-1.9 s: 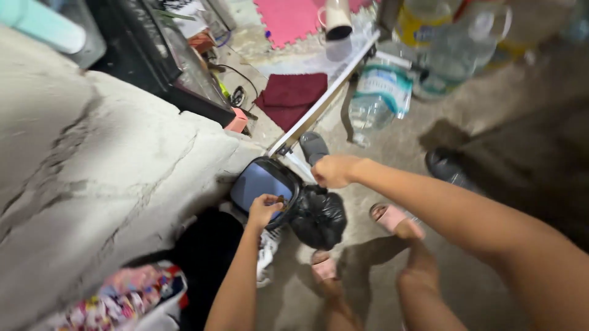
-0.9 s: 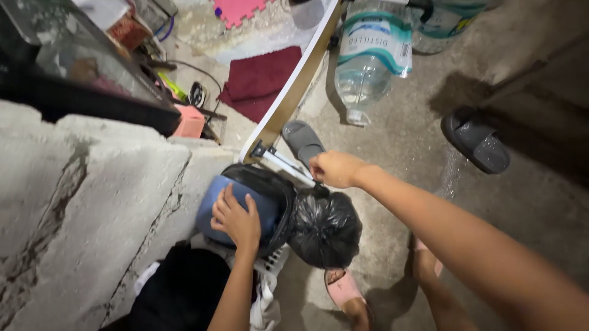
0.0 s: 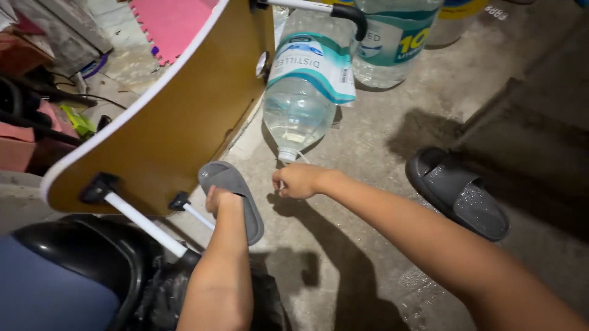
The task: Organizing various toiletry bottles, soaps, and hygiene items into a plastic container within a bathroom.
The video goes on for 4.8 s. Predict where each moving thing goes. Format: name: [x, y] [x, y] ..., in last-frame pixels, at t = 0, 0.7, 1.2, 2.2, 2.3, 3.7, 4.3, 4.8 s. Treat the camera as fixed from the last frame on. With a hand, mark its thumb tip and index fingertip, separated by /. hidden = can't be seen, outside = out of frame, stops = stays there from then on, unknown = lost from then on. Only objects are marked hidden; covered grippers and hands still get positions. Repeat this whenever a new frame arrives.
gray slide slipper: [233, 200] [421, 191] [524, 224] [538, 195] [546, 195] hidden hidden hidden
gray slide slipper: [456, 193] [456, 193] [413, 192] [462, 167] [468, 166] hidden hidden hidden
left hand: [221, 180]/[210, 181] [379, 198]/[376, 191] [414, 180]/[397, 169] [459, 171]/[471, 148] [465, 177]/[478, 150] unknown
right hand: [283, 195]/[280, 187] [418, 220]/[408, 165] [530, 239]/[510, 203] [515, 223]/[533, 174] [512, 219]/[530, 174] unknown

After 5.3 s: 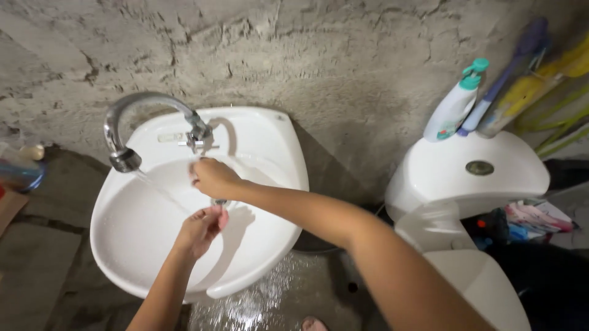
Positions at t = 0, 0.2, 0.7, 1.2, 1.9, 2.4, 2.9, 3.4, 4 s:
chrome faucet cross handle: [194, 142] [194, 142] [194, 142] [194, 142] [200, 124] [206, 115] [217, 111] stops
left hand: [218, 210]/[222, 213] [212, 208]/[207, 200] [210, 226]/[205, 221] [200, 207]/[201, 209] [195, 196]/[194, 188] [209, 208]/[197, 186] [198, 175]/[190, 160] [252, 247]/[258, 226] [316, 216]/[313, 212]
right hand: [196, 184]/[193, 178] [183, 199]/[193, 200] [158, 215]/[161, 216] [193, 181]/[180, 167] [188, 123]/[189, 121] [218, 129]/[209, 119] [204, 156]/[198, 142] [323, 173]/[326, 178] [366, 217]/[360, 209]

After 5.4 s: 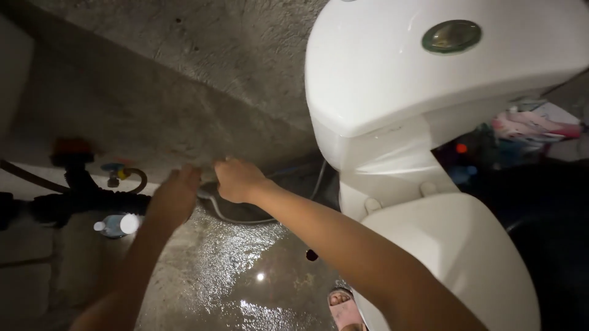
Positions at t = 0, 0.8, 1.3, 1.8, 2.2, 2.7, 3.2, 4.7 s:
chrome bidet sprayer with hose: [204, 188] outside outside outside outside outside outside outside
left hand: [189, 191]/[196, 173] outside outside outside outside outside outside outside
right hand: [223, 183]/[218, 169] outside outside outside outside outside outside outside

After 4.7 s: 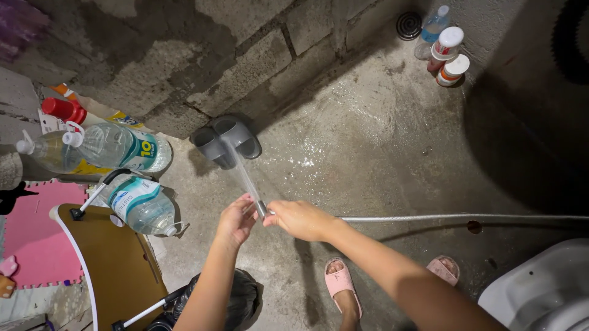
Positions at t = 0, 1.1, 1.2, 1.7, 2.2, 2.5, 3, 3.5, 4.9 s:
chrome bidet sprayer with hose: [262, 210] [279, 185] [287, 187] [303, 187] [422, 162] [565, 131] outside [550, 86] hidden
left hand: [247, 199]/[248, 194] [266, 173]/[267, 169] [260, 163]/[264, 160] [279, 150]/[280, 141] [379, 147]/[383, 147] [499, 158]/[500, 141] [557, 146]/[556, 134] [525, 102]/[517, 95] [494, 73]/[530, 56]
right hand: [267, 224]/[271, 214] [295, 199]/[288, 181] [301, 196]/[294, 178] [312, 202]/[317, 192] [416, 176]/[413, 176] [558, 150]/[554, 147] outside [571, 75]/[568, 72] [519, 53]/[515, 48]

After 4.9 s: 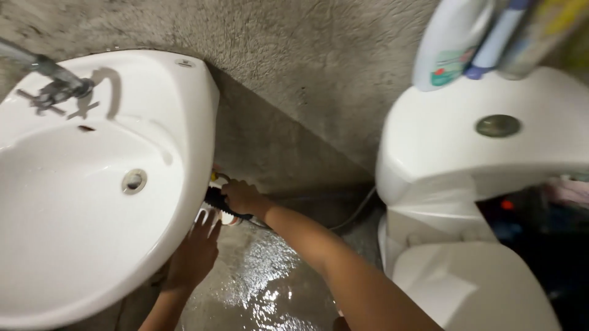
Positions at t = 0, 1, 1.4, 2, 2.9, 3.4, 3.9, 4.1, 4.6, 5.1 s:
left hand: [215, 244]/[220, 217] outside outside unknown
right hand: [227, 200]/[224, 196] outside outside unknown

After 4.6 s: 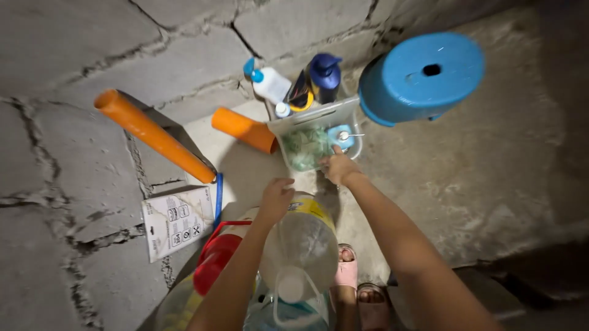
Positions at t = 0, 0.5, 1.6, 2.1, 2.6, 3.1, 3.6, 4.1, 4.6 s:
green mesh bath loofah: [306, 147] [308, 167] [286, 163] [286, 163] [283, 158] [273, 167] [278, 175] [313, 182] [370, 291]
clear plastic caddy of toiletries: [313, 127] [313, 127] [313, 127] [306, 150] [293, 139] [292, 150] [296, 164] [336, 162] [524, 309]
left hand: [291, 190]/[292, 181] [303, 197]/[295, 179] [266, 178]/[262, 161] [276, 157]/[270, 150] [281, 146]/[261, 126] [276, 159]/[274, 138] [281, 146]/[284, 143] [314, 155]/[318, 137] [439, 247]/[502, 203]
right hand: [325, 170]/[319, 164] [312, 203]/[297, 198] [382, 174]/[377, 172] [311, 137]/[309, 133] [303, 123]/[301, 119] [292, 141]/[288, 135] [301, 153]/[295, 143] [345, 150]/[334, 136] outside

